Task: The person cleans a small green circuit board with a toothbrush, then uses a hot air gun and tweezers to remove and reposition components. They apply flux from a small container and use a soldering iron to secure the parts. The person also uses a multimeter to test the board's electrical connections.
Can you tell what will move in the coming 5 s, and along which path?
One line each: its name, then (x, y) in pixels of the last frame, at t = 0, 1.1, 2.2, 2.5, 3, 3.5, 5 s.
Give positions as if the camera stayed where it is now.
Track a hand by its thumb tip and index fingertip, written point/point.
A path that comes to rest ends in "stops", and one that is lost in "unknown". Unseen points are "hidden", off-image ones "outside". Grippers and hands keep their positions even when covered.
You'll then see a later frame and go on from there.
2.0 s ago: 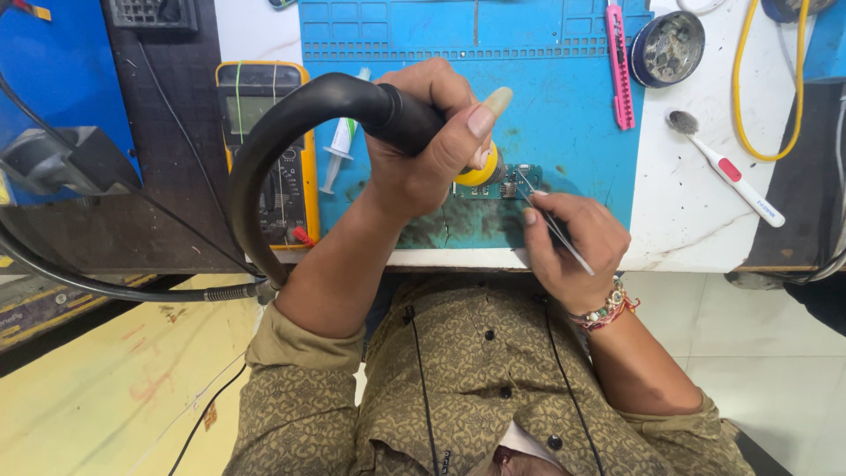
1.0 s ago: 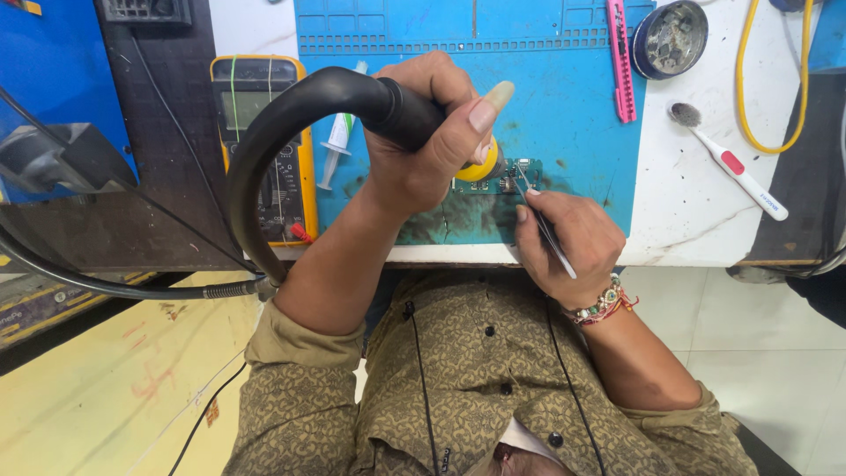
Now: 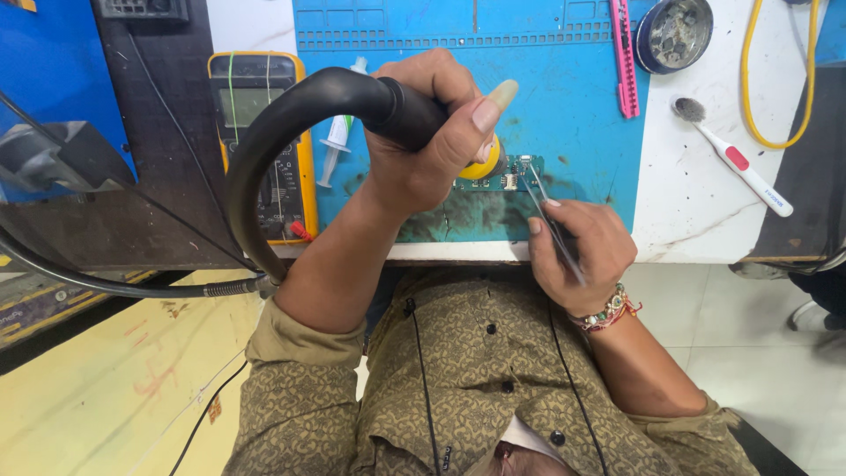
black hot air gun with yellow collar: (424, 123) (424, 124) (425, 125) (425, 124) (421, 125) (423, 127) (404, 157)
metal tweezers: (554, 226) (538, 226) (584, 215) (569, 225) (571, 224) (556, 226) (571, 223)
left hand: (490, 106)/(469, 128) (489, 106)/(468, 128) (491, 105)/(467, 130) (490, 106)/(466, 131) (483, 102)/(462, 128) (483, 99)/(462, 125) (448, 127)/(434, 143)
right hand: (538, 215)/(552, 204) (528, 220)/(528, 207) (564, 213)/(575, 204) (555, 216)/(566, 206) (560, 215)/(570, 206) (547, 217)/(558, 206) (565, 218)/(582, 206)

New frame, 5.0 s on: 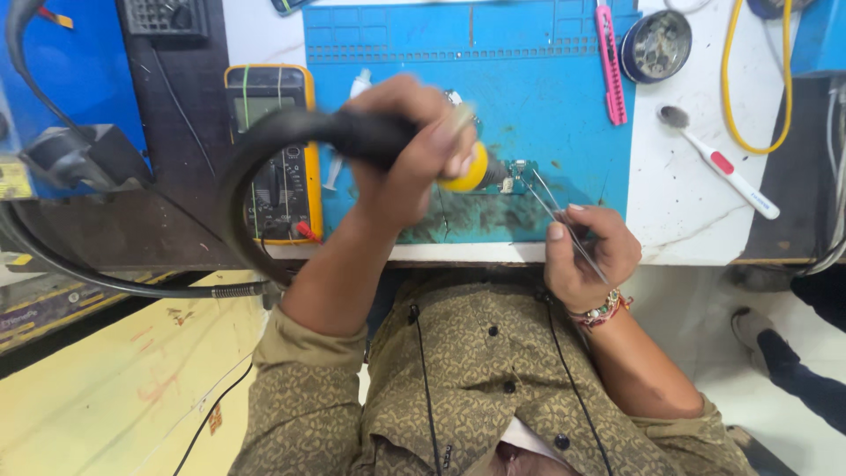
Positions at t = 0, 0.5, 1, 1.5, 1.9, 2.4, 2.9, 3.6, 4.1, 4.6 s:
black hot air gun with yellow collar: (410, 148) outside (78, 175) (84, 178) stops
metal tweezers: (566, 226) (559, 230) (555, 231) (574, 222) (541, 223) (545, 188) (580, 214) (547, 206) (539, 205) (534, 206)
left hand: (449, 127)/(436, 141) outside/(26, 229) (89, 245)/(140, 206) (446, 219)/(444, 181) (487, 215)/(471, 171) (494, 235)/(487, 206) (501, 226)/(488, 211) (500, 227)/(488, 198) (508, 234)/(489, 197) (506, 235)/(488, 196)
right hand: (560, 221)/(576, 210) (551, 227)/(566, 215) (549, 225)/(564, 214) (560, 222)/(560, 201) (522, 212)/(529, 191) (532, 211)/(535, 189) (572, 197)/(567, 186) (529, 193)/(535, 181) (525, 194)/(529, 182) (519, 195)/(526, 186)

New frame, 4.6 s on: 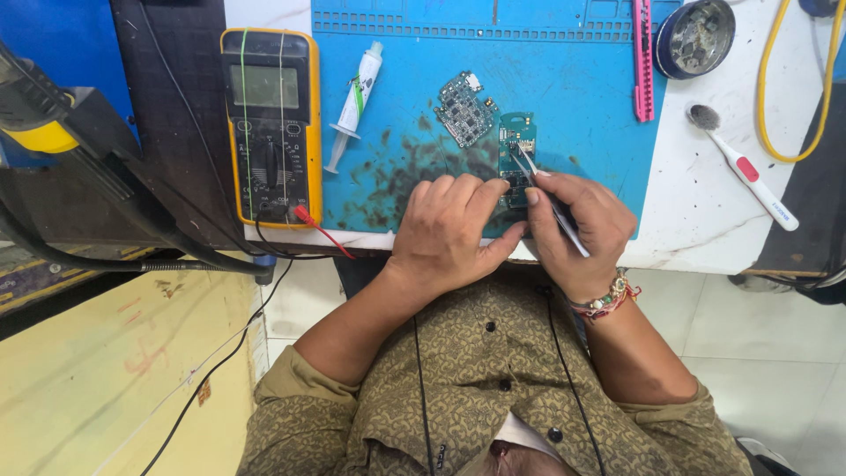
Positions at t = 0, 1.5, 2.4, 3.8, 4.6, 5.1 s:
metal tweezers: (551, 201) (581, 209) (569, 211) (567, 212) (586, 263) (796, 58)
left hand: (518, 230)/(502, 187) (502, 194)/(491, 172) (502, 191)/(492, 177) stops
right hand: (535, 189)/(543, 179) (560, 202)/(564, 185) (550, 195)/(554, 188) (553, 197)/(556, 188) (571, 247)/(581, 245) (666, 104)/(773, 42)

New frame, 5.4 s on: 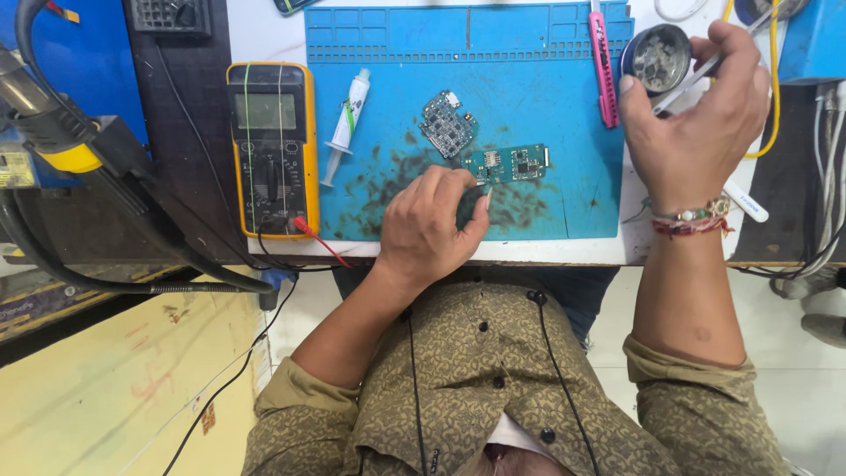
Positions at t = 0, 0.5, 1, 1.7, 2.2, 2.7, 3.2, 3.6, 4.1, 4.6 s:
metal tweezers: (707, 63) (629, 194) (681, 247) (629, 238) (614, 234) (613, 235) (616, 229) (616, 232) stops
round dark blue tin of small parts: (656, 61) (568, 194) (570, 192) (563, 210) (561, 209) (561, 209) (562, 210) (557, 215) (550, 221) (549, 223)
left hand: (483, 200)/(468, 184) (490, 208)/(476, 192) (586, 238)/(571, 160) (590, 241)/(556, 178) (582, 238)/(552, 180) (582, 239)/(552, 175) (583, 241)/(556, 174) (572, 248)/(559, 179) (556, 252)/(558, 186) (554, 257)/(560, 188)
right hand: (641, 102)/(709, 40) (548, 221)/(623, 167) (656, 217)/(659, 197) (612, 223)/(620, 213) (597, 218)/(601, 209) (590, 213)/(596, 204) (594, 214)/(603, 204) (603, 217)/(605, 211) (589, 223)/(595, 217) (593, 225)/(600, 219)

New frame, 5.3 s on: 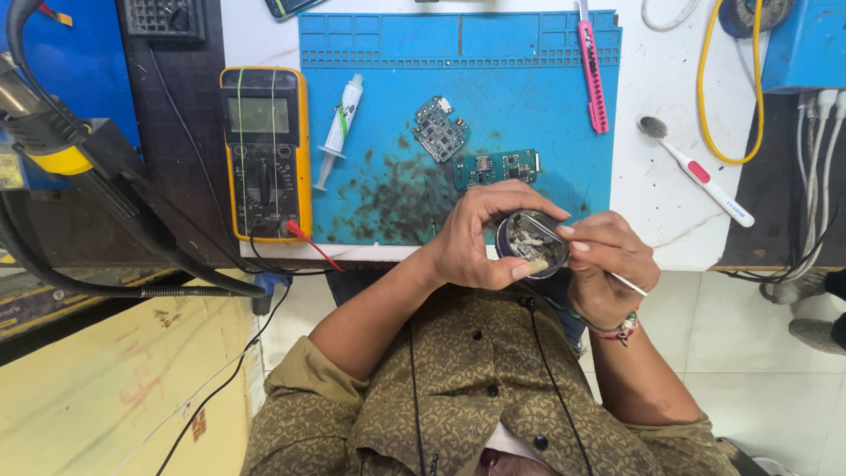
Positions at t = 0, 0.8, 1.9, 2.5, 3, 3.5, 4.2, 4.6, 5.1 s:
metal tweezers: (588, 257) (614, 205) (532, 224) (532, 221) (527, 225) (512, 231) (519, 229) stops
round dark blue tin of small parts: (531, 245) (565, 16) (532, 40) stops
left hand: (524, 269)/(555, 219) (585, 57)/outside (474, 213)/(469, 194) stops
right hand: (568, 255)/(572, 245) (610, 213)/(623, 189) (518, 213)/(522, 206) (518, 211)/(522, 204) (516, 215)/(519, 207) (503, 224)/(507, 214) (507, 221)/(512, 211) stops

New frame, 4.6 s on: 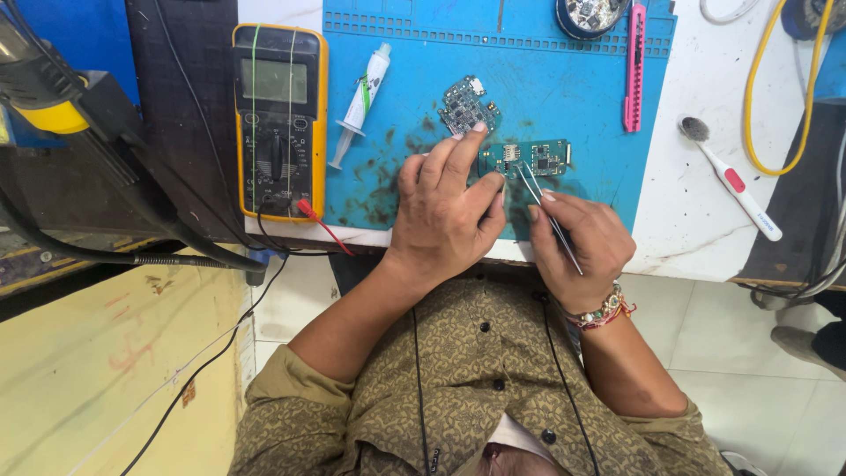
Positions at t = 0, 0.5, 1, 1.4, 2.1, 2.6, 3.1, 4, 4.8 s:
metal tweezers: (550, 219) (550, 218) (552, 217) (552, 219) (600, 193) (591, 174) stops
right hand: (538, 208)/(547, 200) (538, 207)/(546, 199) (538, 207)/(548, 201) (540, 207)/(551, 201) (592, 193)/(591, 182) (582, 175)/(584, 165) (574, 187)/(580, 179) (576, 183)/(582, 172) (578, 182)/(586, 169)

